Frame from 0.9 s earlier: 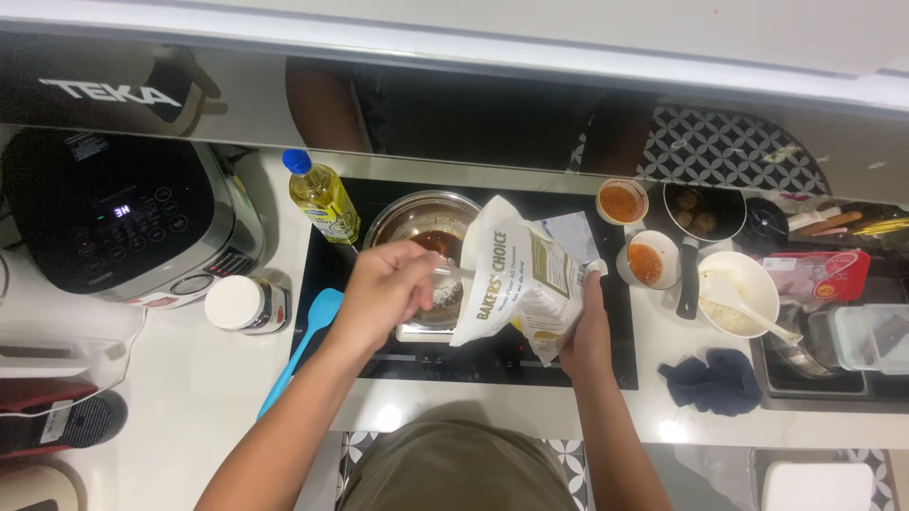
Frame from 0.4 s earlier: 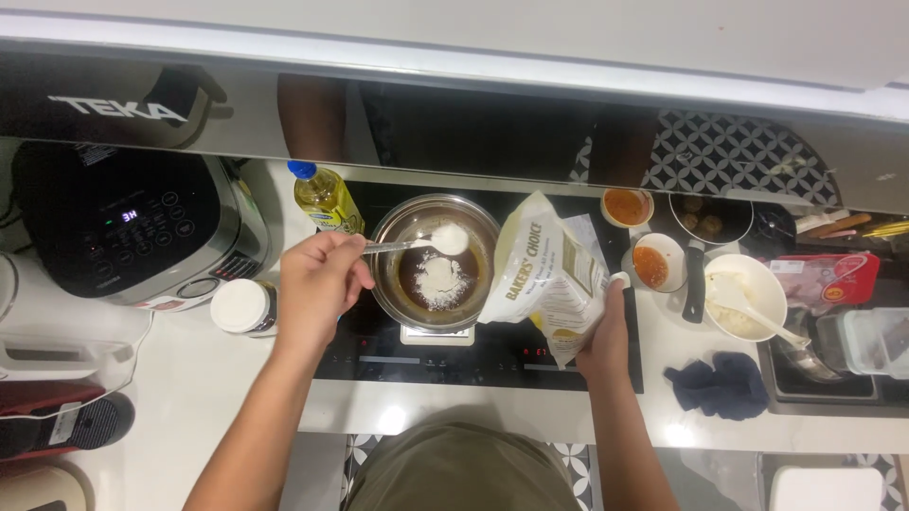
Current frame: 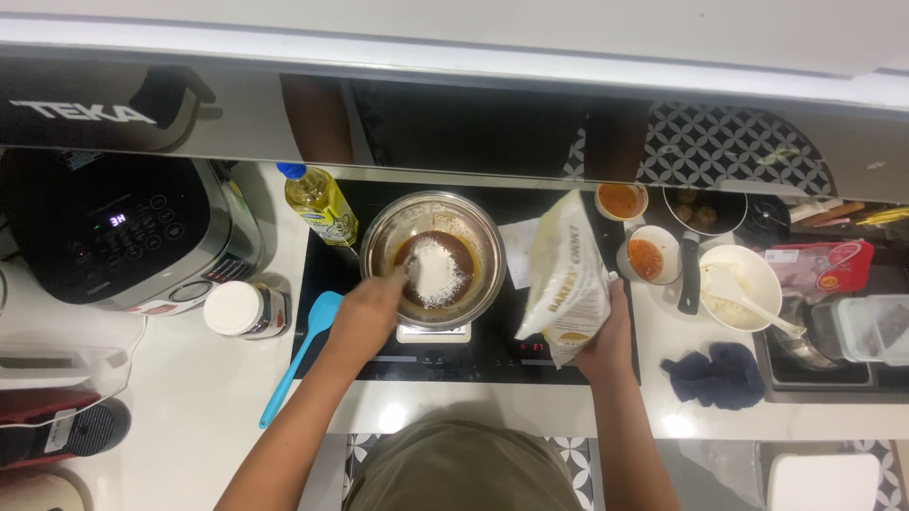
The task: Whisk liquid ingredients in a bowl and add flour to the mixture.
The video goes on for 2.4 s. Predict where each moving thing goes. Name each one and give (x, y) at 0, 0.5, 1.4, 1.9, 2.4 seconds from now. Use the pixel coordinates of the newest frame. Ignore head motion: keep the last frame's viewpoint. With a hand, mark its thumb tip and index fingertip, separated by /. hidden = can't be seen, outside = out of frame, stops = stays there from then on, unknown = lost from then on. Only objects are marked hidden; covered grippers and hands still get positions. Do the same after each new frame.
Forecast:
white Bakers' Choice flour bag: (565, 281) (547, 284) (562, 376) (543, 344) (525, 324)
metal spoon: (406, 270) (427, 247) hidden hidden hidden
left hand: (393, 293)/(404, 271) (347, 240)/(365, 246) (492, 363)/(504, 350) (493, 375)/(501, 360) (476, 326)/(485, 336)
right hand: (619, 284)/(583, 273) (610, 282)/(578, 271) (595, 327)/(543, 323) (605, 321)/(568, 307) (609, 305)/(579, 301)

